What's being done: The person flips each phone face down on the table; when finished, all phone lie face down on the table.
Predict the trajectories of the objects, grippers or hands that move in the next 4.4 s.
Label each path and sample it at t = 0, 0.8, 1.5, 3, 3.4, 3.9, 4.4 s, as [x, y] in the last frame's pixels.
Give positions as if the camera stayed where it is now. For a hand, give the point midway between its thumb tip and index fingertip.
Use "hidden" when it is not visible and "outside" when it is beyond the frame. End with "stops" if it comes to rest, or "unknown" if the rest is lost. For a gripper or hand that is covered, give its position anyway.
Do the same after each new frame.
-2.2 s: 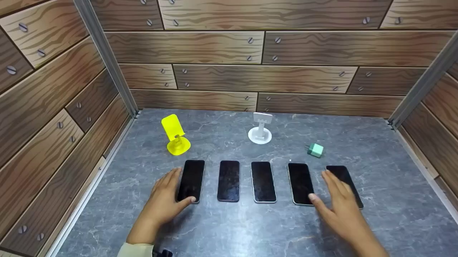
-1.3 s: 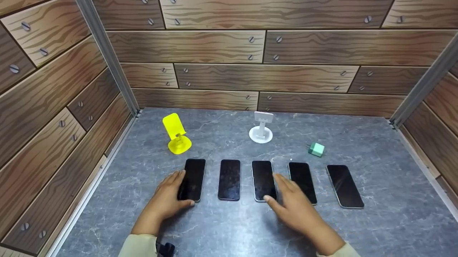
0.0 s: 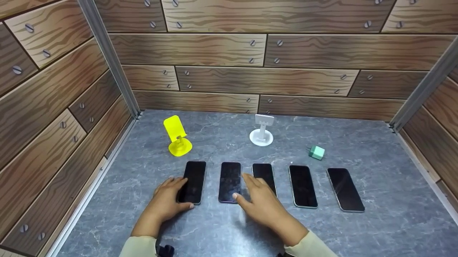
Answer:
right hand: [245, 184] [229, 185] [217, 189] [206, 189] stops

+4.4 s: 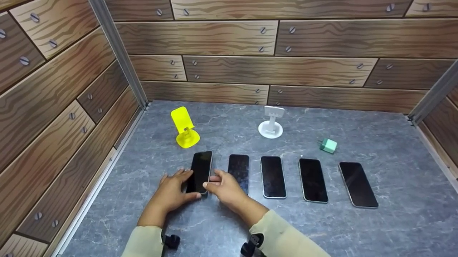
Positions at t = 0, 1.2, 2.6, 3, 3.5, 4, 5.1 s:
white smartphone: [200, 173] [200, 173] [202, 177] [201, 176] [196, 174] [192, 173] [189, 173]
left hand: [204, 183] [205, 184] [211, 149] [207, 144] [201, 149] [197, 150] [188, 150]
right hand: [217, 179] [212, 189] [212, 187] [211, 187] [204, 189] [200, 191] [206, 190]

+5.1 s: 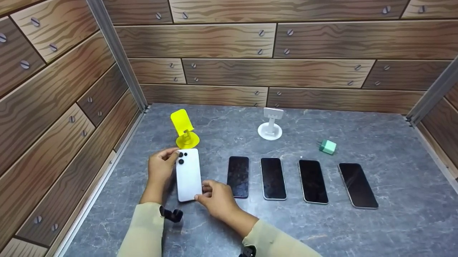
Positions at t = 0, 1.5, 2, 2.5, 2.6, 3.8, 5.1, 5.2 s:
left hand: [188, 153] [191, 154] [191, 155] [190, 157] [190, 158] [187, 164] stops

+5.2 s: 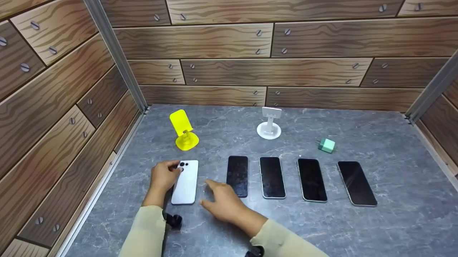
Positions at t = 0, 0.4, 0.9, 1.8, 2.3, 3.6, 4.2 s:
left hand: [188, 166] [188, 166] [188, 166] [209, 164] [235, 176] [237, 183] [236, 182]
right hand: [211, 191] [237, 182] [249, 184] [249, 186] [249, 189] [249, 182] [248, 187]

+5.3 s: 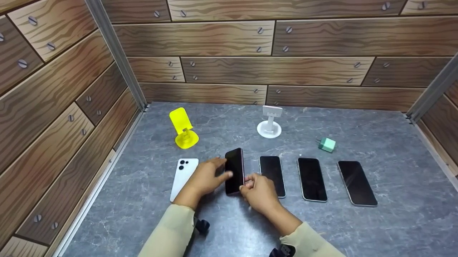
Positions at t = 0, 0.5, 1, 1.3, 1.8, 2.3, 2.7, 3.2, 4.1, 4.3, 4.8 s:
pink smartphone: [235, 172] [233, 172] [234, 174] [232, 176] [228, 175] [222, 173] [223, 173] [225, 173] [227, 174] stops
left hand: [236, 167] [243, 147] [244, 155] [240, 157] [234, 156] [228, 150] [225, 152] [224, 152] [227, 154] [228, 155] [229, 160]
right hand: [248, 187] [246, 186] [246, 187] [244, 187] [237, 189] [238, 191] [241, 190] [241, 190] [245, 188] stops

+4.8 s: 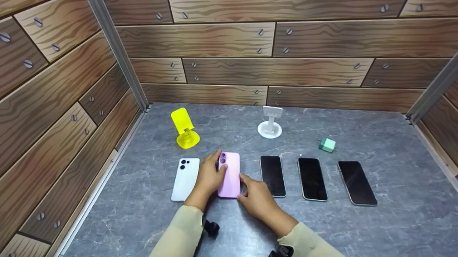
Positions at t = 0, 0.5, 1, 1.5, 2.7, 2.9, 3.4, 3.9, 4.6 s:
left hand: [229, 159] [230, 163] [229, 164] [229, 164] [229, 167] [229, 167] [229, 168] [229, 167] [255, 167]
right hand: [245, 187] [246, 188] [246, 189] [245, 189] [247, 191] [258, 190] [285, 185] stops

